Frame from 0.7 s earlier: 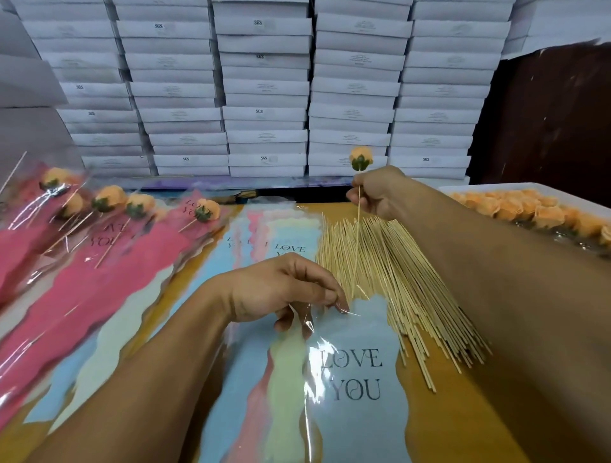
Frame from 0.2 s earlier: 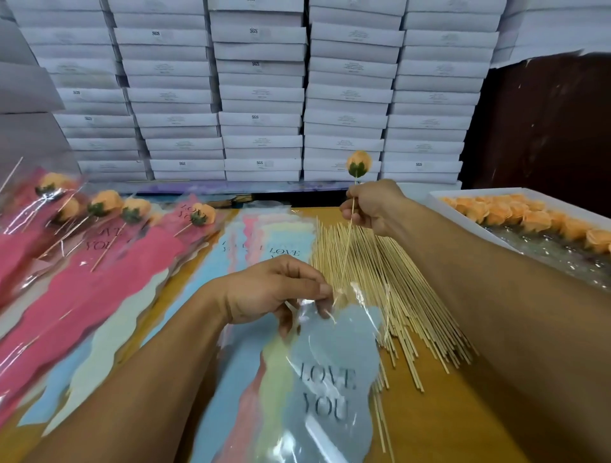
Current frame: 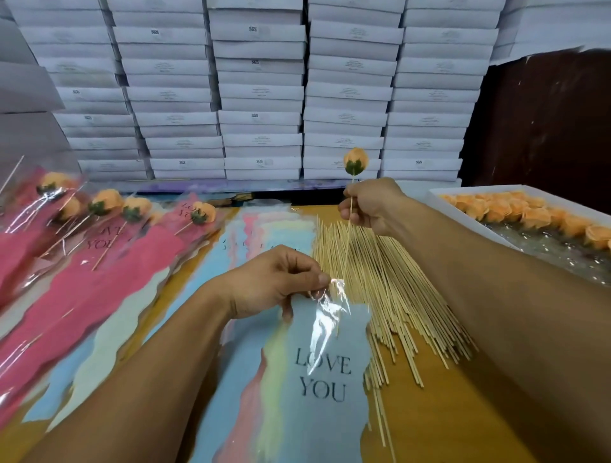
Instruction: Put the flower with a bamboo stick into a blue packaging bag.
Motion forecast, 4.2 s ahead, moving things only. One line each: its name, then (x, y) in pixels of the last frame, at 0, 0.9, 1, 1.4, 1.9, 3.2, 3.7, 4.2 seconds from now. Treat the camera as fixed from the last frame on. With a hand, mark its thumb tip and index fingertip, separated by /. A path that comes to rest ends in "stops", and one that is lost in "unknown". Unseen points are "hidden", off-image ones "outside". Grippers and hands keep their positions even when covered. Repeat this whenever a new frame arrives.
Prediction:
orange flower on a bamboo stick: (355, 165) (330, 198) (337, 203) (328, 224) (341, 243) (354, 213) (381, 218) (336, 183)
blue LOVE YOU packaging bag: (327, 387) (358, 370) (355, 374) (363, 385) (318, 381) (338, 331) (348, 352) (308, 329)
left hand: (330, 277)/(326, 297) (316, 230)/(325, 250) (323, 233)/(331, 252) (328, 234)/(331, 258) (327, 231)/(323, 257) (305, 204)/(308, 261) (354, 301)/(339, 316) (315, 260)/(320, 262)
right hand: (351, 193)/(347, 198) (323, 225)/(338, 221) (332, 229)/(348, 193) (344, 213)/(335, 206) (342, 213)/(331, 233) (337, 237)/(337, 239) (356, 232)/(356, 233) (331, 224)/(329, 261)

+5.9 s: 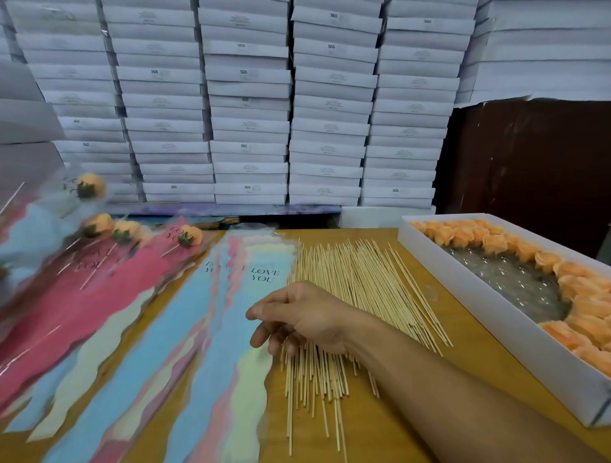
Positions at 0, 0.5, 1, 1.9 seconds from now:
blue LOVE YOU packaging bag: hidden hidden (38, 260) (8, 290)

